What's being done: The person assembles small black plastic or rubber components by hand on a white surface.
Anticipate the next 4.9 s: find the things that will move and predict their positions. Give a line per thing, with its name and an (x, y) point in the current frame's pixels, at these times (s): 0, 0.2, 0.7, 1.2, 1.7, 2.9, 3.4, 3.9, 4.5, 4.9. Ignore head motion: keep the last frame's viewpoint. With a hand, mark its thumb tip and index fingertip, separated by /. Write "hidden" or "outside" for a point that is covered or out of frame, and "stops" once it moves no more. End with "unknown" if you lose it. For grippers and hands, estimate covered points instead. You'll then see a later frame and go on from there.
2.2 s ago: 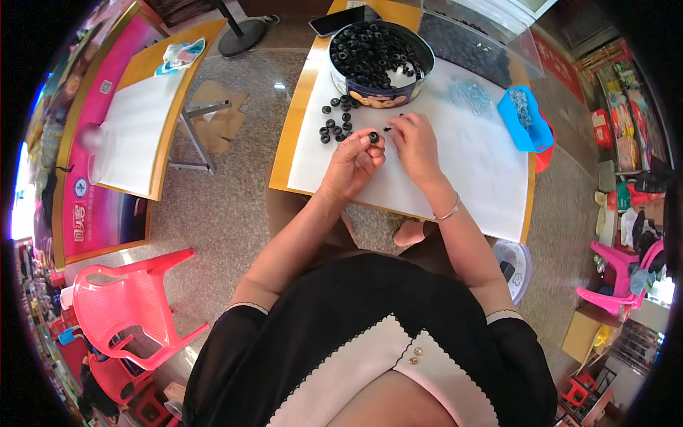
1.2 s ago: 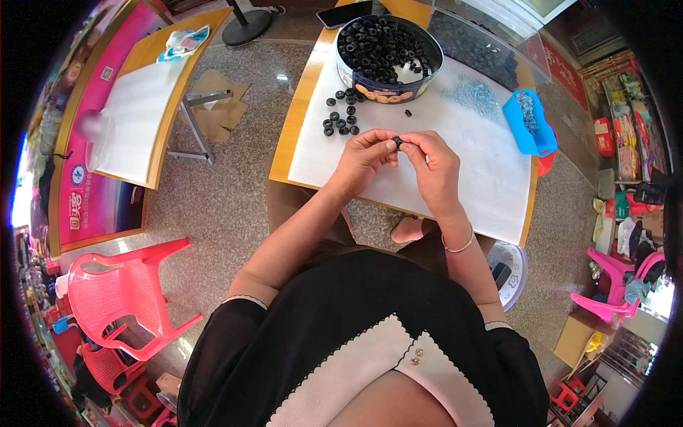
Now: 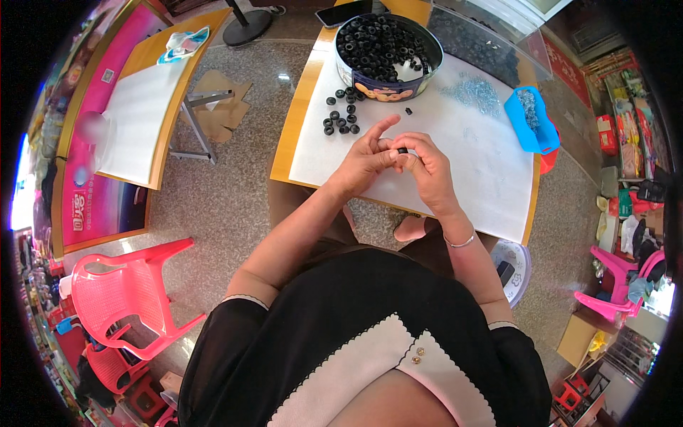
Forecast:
black round plastic bead: (402, 151) (401, 148) (440, 99) hidden hidden hidden hidden hidden hidden hidden
left hand: (399, 154)/(397, 120) (396, 148)/(398, 121) (396, 146)/(400, 127) (396, 142)/(407, 134) (397, 142)/(406, 133) (384, 134)/(397, 144) (378, 140)/(388, 135) (384, 139)/(394, 134) (394, 147)/(403, 142) (391, 143)/(401, 139)
right hand: (401, 160)/(394, 149) (401, 156)/(394, 143) (441, 109)/(436, 94) (465, 48)/(464, 45) (406, 55)/(408, 55) (403, 151)/(401, 136) (421, 168)/(422, 159) (496, 192)/(501, 191) (409, 151)/(410, 143) (417, 155)/(416, 140)

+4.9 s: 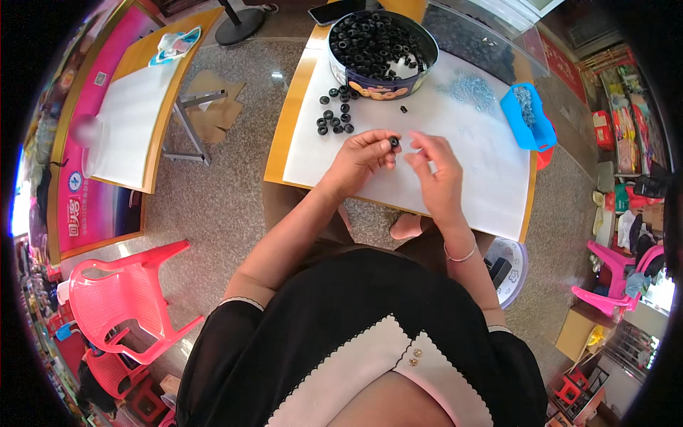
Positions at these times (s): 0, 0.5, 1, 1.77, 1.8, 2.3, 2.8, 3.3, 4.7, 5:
small black plastic plug: (403, 109) (403, 109) (397, 133) hidden hidden hidden hidden hidden hidden hidden
left hand: (386, 142)/(397, 137) (379, 133)/(389, 126) (383, 135)/(391, 129) (390, 141)/(397, 133) (390, 141)/(397, 133) (396, 151)/(403, 145) (392, 148)/(401, 147) (393, 146)/(402, 151) (391, 137)/(404, 135) (389, 138)/(402, 135)
right hand: (413, 154)/(412, 138) (410, 113)/(411, 108) (406, 136)/(402, 127) (406, 145)/(406, 137) (406, 145)/(406, 136) (408, 155)/(403, 133) (398, 157)/(391, 141) (400, 158)/(394, 140) (501, 18)/(504, 11) (439, 30)/(438, 24)

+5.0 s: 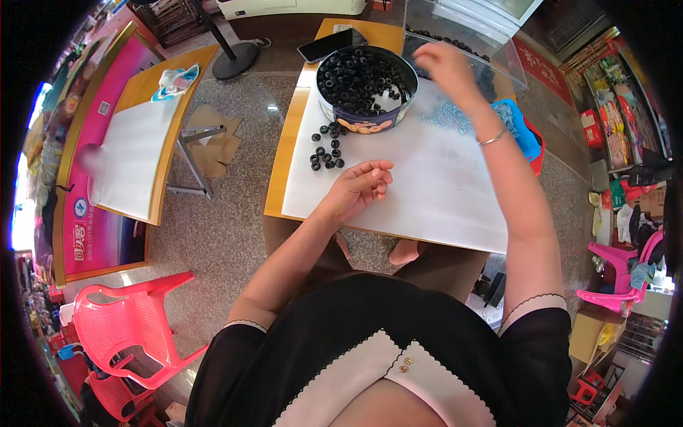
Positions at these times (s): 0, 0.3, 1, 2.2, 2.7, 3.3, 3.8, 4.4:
black round plastic bead: hidden hidden hidden (379, 86) (381, 169) (383, 172) (383, 171) (376, 170)
right hand: (419, 61)/(418, 55) (374, 87)/(377, 85) (371, 96)/(373, 92) (383, 95)/(378, 84) (387, 180)/(385, 163) (392, 176)/(388, 164) (391, 178)/(389, 164) (398, 182)/(396, 170)

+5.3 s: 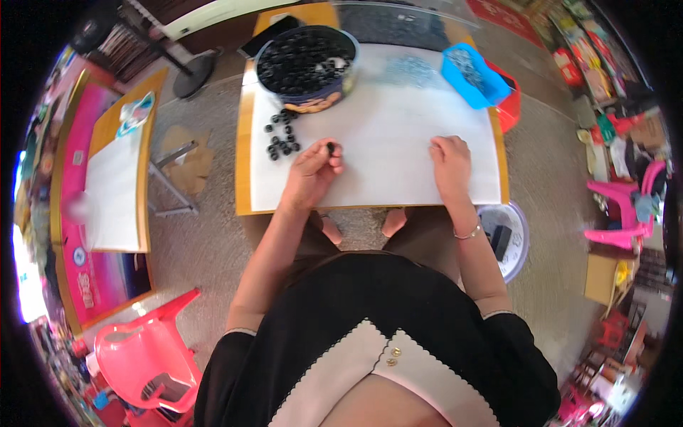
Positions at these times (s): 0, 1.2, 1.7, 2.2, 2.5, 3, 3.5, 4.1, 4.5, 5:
black round plastic bead: (331, 148) (345, 147) (345, 144) (347, 146) (350, 146) (340, 140) (337, 141) (340, 142) (343, 144) (346, 147)
small black plastic plug: hidden hidden hidden hidden hidden (351, 118) (352, 135) (349, 138) (347, 144) hidden
left hand: (324, 147)/(335, 142) (340, 148)/(351, 139) (339, 145)/(350, 140) (341, 145)/(352, 140) (343, 146)/(354, 141) (331, 141)/(342, 135) (329, 141)/(340, 136) (331, 142)/(341, 136) (338, 147)/(344, 137) (342, 150)/(347, 139)
right hand: (434, 148)/(435, 142) (353, 150)/(347, 139) (352, 54)/(350, 49) (334, 61)/(330, 59) (334, 65)/(332, 62) (359, 118)/(353, 112) (358, 139)/(348, 132) (353, 141)/(353, 133) (353, 147)/(352, 138) (357, 153)/(354, 145)

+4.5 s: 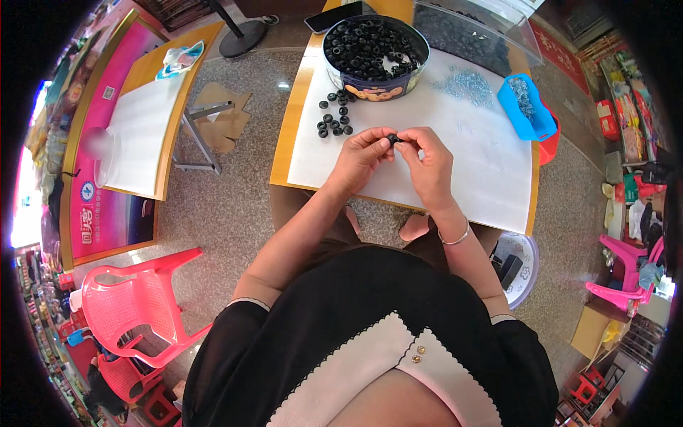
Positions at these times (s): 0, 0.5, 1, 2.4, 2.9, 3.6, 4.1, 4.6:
black round plastic bead: (392, 139) (395, 143) (400, 152) (399, 155) (392, 141) (397, 142) stops
left hand: (386, 140)/(394, 132) (389, 145)/(396, 135) (396, 152)/(385, 113) (395, 152)/(394, 124) (386, 138)/(393, 124) (393, 144)/(397, 138) stops
right hand: (403, 144)/(404, 136) (405, 151)/(404, 143) (409, 159)/(395, 143) (400, 164)/(396, 145) (401, 147)/(400, 131) (407, 148)/(407, 141) stops

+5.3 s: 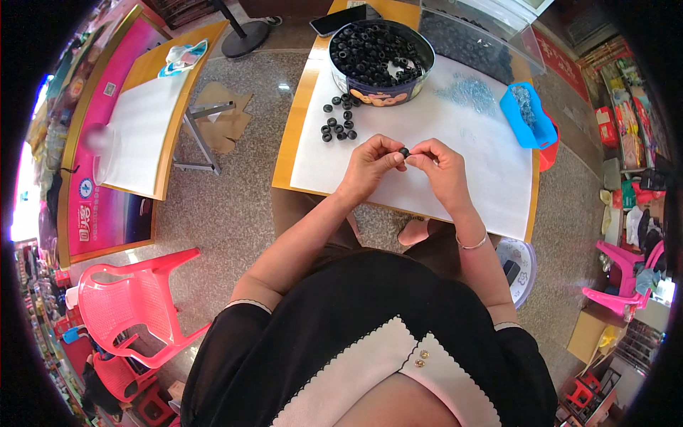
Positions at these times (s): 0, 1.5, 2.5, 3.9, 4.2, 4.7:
left hand: (400, 156)/(399, 148) (392, 152)/(392, 128) (395, 147)/(404, 138) (394, 152)/(399, 142) (393, 152)/(400, 143) (383, 149)/(392, 144)
right hand: (412, 160)/(414, 154) (398, 154)/(392, 149) (414, 65)/(411, 64) (410, 154)/(409, 141) (406, 159)/(406, 143) (433, 166)/(436, 155)

